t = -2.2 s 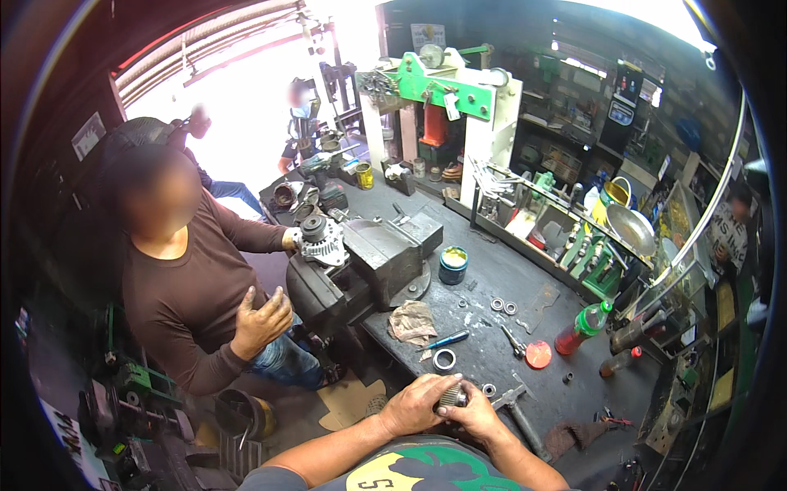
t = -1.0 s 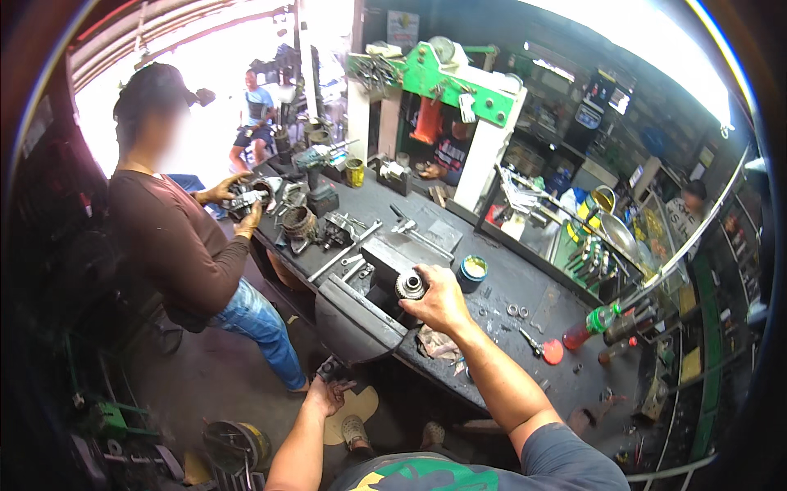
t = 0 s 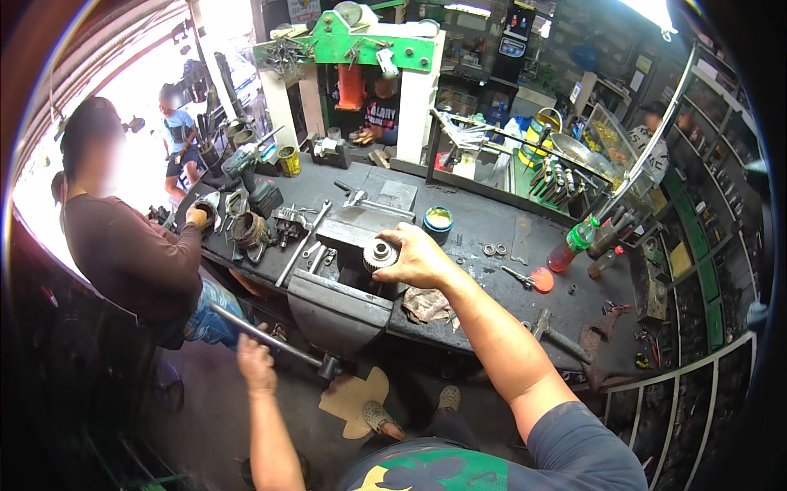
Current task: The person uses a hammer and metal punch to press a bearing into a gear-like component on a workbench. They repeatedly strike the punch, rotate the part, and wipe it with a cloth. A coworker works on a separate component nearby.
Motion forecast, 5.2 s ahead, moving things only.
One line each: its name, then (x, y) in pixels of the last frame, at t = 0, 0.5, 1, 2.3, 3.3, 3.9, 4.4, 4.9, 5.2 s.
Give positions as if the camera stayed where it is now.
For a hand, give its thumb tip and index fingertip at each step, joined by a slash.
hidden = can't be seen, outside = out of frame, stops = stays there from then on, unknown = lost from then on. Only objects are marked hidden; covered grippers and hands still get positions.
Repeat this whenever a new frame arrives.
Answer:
steel vise handle bar: (273, 340) (264, 333) (373, 372) (386, 380) (286, 328) (394, 365) (396, 368) (364, 361) (311, 348)
left hand: (281, 354)/(279, 332) (292, 368)/(285, 335) (344, 391)/(346, 359) (365, 393)/(366, 364) (299, 341)/(292, 319) (359, 380)/(366, 349) (394, 402)/(402, 368) (393, 399)/(387, 368) (292, 342)/(295, 345)
right hand: (377, 279)/(379, 237) (377, 279)/(378, 234) (377, 279)/(380, 235) (379, 281)/(379, 237) (384, 282)/(384, 239) (379, 284)/(380, 241) (373, 285)/(376, 240) (374, 280)/(378, 239) (394, 326)/(407, 282)

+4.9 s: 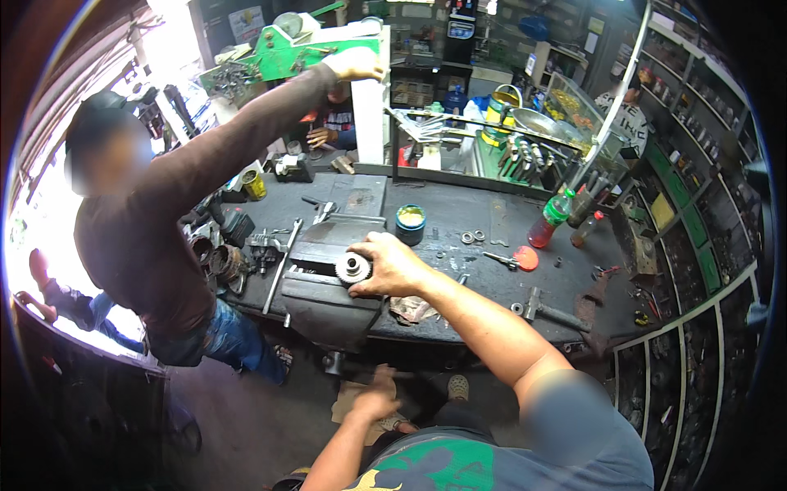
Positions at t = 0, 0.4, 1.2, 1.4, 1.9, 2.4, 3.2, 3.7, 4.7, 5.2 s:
short steel sledge hammer: (542, 308) (542, 308) (532, 311) (530, 309) (565, 269) (451, 279) (287, 189) (239, 85) (288, 108) (377, 153)
blue metal punch: (445, 303) (445, 303) (445, 303) (445, 303) (468, 254) (339, 235) (345, 235) (349, 235) (343, 239) (349, 212)
steel vise handle bar: (363, 372) (308, 369) (318, 362) stops
left hand: (400, 402)/(387, 374) (290, 366)/(293, 369) (350, 395)/(347, 406) (447, 324)/(439, 318) (470, 267)/(466, 244) (364, 241)/(360, 251) (373, 243)/(380, 239) (378, 248)/(362, 256) (367, 253)/(360, 256) (375, 214)/(374, 223)
right hand: (354, 295)/(350, 252) (383, 336)/(386, 291) (529, 327)/(534, 311) (531, 326)/(535, 311) (552, 285)/(549, 271) (452, 290)/(446, 273) (336, 227)/(345, 203) (303, 139)/(311, 121) (328, 183)/(349, 165) (388, 209)/(389, 187)

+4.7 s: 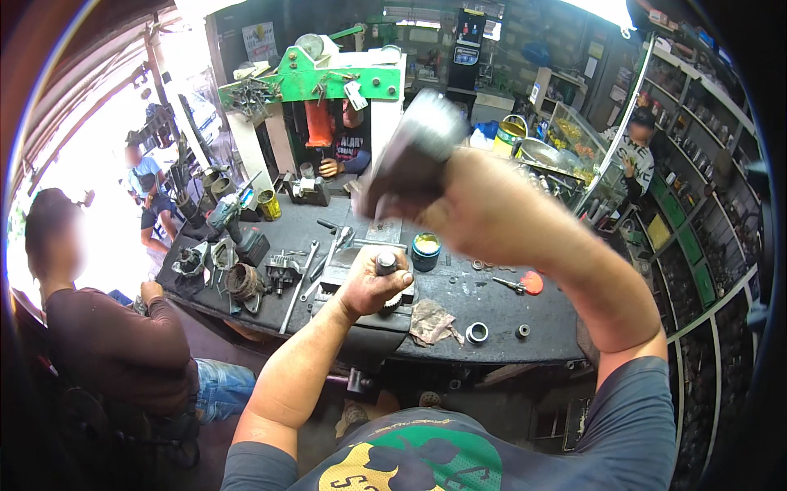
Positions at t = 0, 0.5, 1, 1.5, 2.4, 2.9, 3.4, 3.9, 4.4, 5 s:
short steel sledge hammer: (412, 160) (454, 208) (421, 197) (420, 179) (423, 181) (439, 80) (442, 185) (398, 189) (362, 156) (389, 205)
blue metal punch: (385, 264) (393, 239) (400, 242) (407, 244) (392, 239) (389, 239) (345, 229) (360, 248) (362, 251) (361, 256)
left hand: (408, 278)/(400, 280) (418, 243)/(413, 251) (408, 250)/(418, 248) (408, 254)/(416, 248) (411, 246)/(405, 251) (413, 248)/(404, 247) (355, 221)/(358, 235) (381, 248)/(382, 251) (388, 253)/(385, 258) (388, 257)/(389, 250)
right hand: (397, 216)/(410, 200) (445, 242)/(444, 222) (416, 237)/(422, 211) (423, 204)/(434, 185) (420, 217)/(419, 194) (410, 131)/(412, 121) (440, 223)/(432, 203) (394, 233)/(391, 206) (356, 204)/(358, 185) (389, 246)/(389, 217)

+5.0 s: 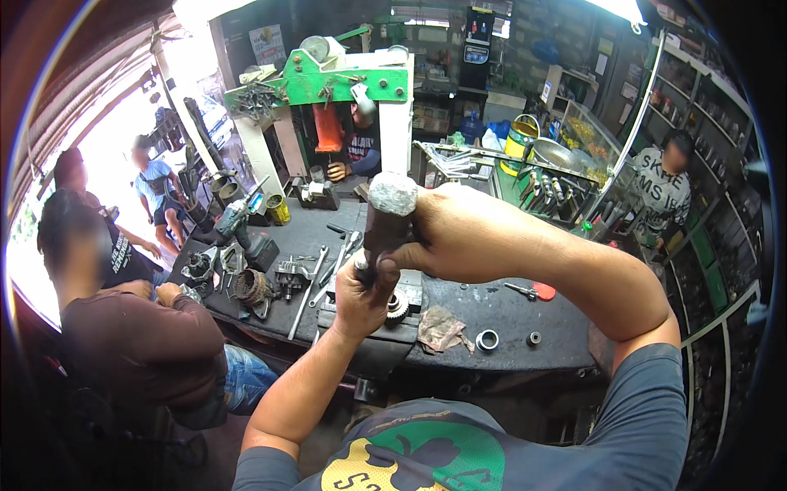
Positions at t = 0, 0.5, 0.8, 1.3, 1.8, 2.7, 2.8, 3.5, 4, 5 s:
short steel sledge hammer: (389, 216) (415, 213) (399, 223) (408, 231) (425, 198) (405, 162) (409, 130) (413, 203) (389, 199) (380, 219)
blue metal punch: (363, 268) (382, 265) (381, 259) (378, 248) (375, 237) (387, 248) (385, 248) (368, 251) hidden hidden
left hand: (391, 269)/(393, 260) (406, 276)/(400, 256) (412, 281)/(407, 265) (410, 274)/(410, 266) (393, 245)/(399, 247) (414, 251)/(406, 260) (413, 252)/(402, 262) (395, 250)/(388, 260) (386, 258)/(389, 241) (397, 258)/(399, 243)
right hand: (389, 260)/(390, 229) (420, 257)/(413, 228) (410, 272)/(408, 240) (412, 271)/(410, 232) (425, 246)/(418, 214) (399, 210)/(400, 184) (392, 179)/(398, 156) (411, 240)/(413, 221) (388, 244)/(384, 218) (386, 259)/(386, 227)

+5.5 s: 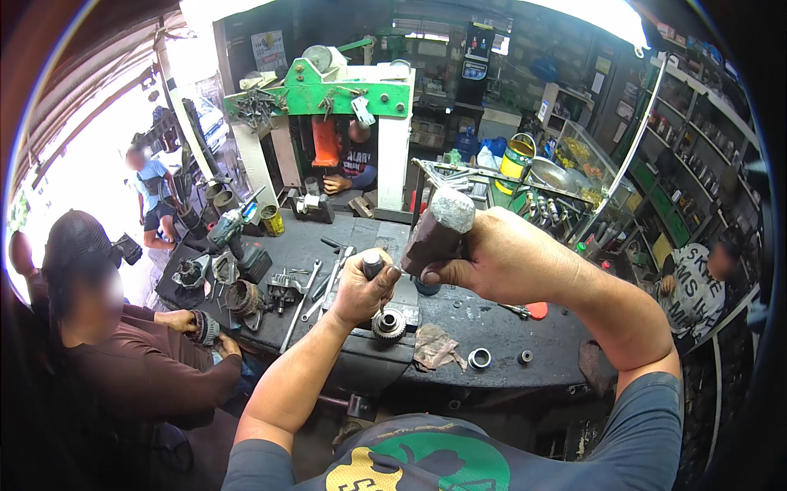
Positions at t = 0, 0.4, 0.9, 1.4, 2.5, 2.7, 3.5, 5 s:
short steel sledge hammer: (438, 230) (398, 228) (395, 245) (463, 250) (432, 252) (439, 248) (442, 232) (451, 257)
blue metal punch: (373, 265) (380, 270) (390, 277) (400, 283) hidden hidden (395, 269) (359, 266)
left hand: (398, 269)/(390, 279) (413, 273)/(406, 280) (410, 273)/(410, 269) (425, 291)/(415, 295) (432, 291)/(433, 285) (430, 288)/(429, 284) (412, 279)/(408, 268) (375, 275)/(377, 276)
right hand: (430, 276)/(426, 249) (396, 266)/(399, 244) (399, 286)/(398, 254) (453, 291)/(450, 264) (433, 290)/(431, 256) (436, 291)/(438, 253) (441, 276)/(440, 239) (444, 296)/(447, 265)

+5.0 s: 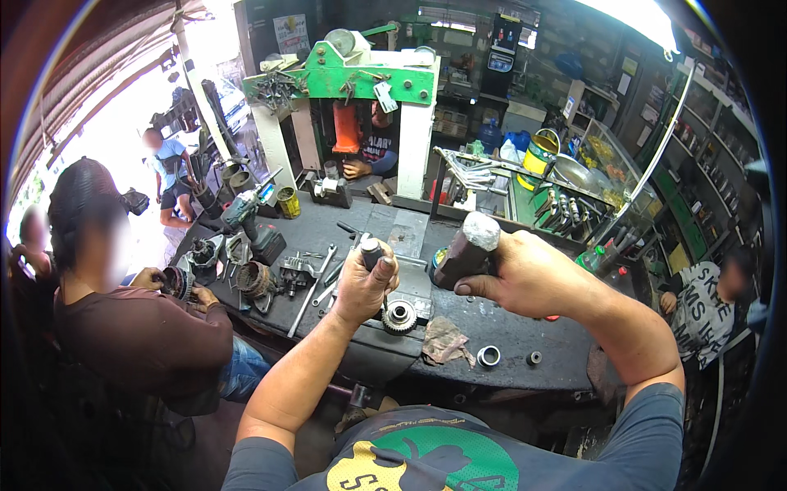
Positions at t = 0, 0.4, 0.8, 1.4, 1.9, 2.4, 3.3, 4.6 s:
short steel sledge hammer: (467, 249) (408, 192) (404, 114) (447, 237) (412, 222) (402, 199) (534, 385) (537, 346)
blue metal punch: (371, 253) (386, 265) (389, 265) (377, 269) (377, 281) (393, 282) (445, 376) (436, 335)
left hand: (387, 263)/(389, 264) (412, 273)/(402, 276) (420, 272)/(405, 277) (381, 275)/(397, 267) (393, 295)/(395, 274) (409, 293)/(407, 277) (447, 392)/(441, 363) (517, 370)/(522, 353)
right hand: (457, 290)/(463, 257) (403, 248)/(406, 211) (379, 176)/(393, 157) (436, 285)/(437, 251) (406, 278)/(409, 239) (399, 257)/(403, 216) (526, 398)/(539, 376) (530, 350)/(542, 342)

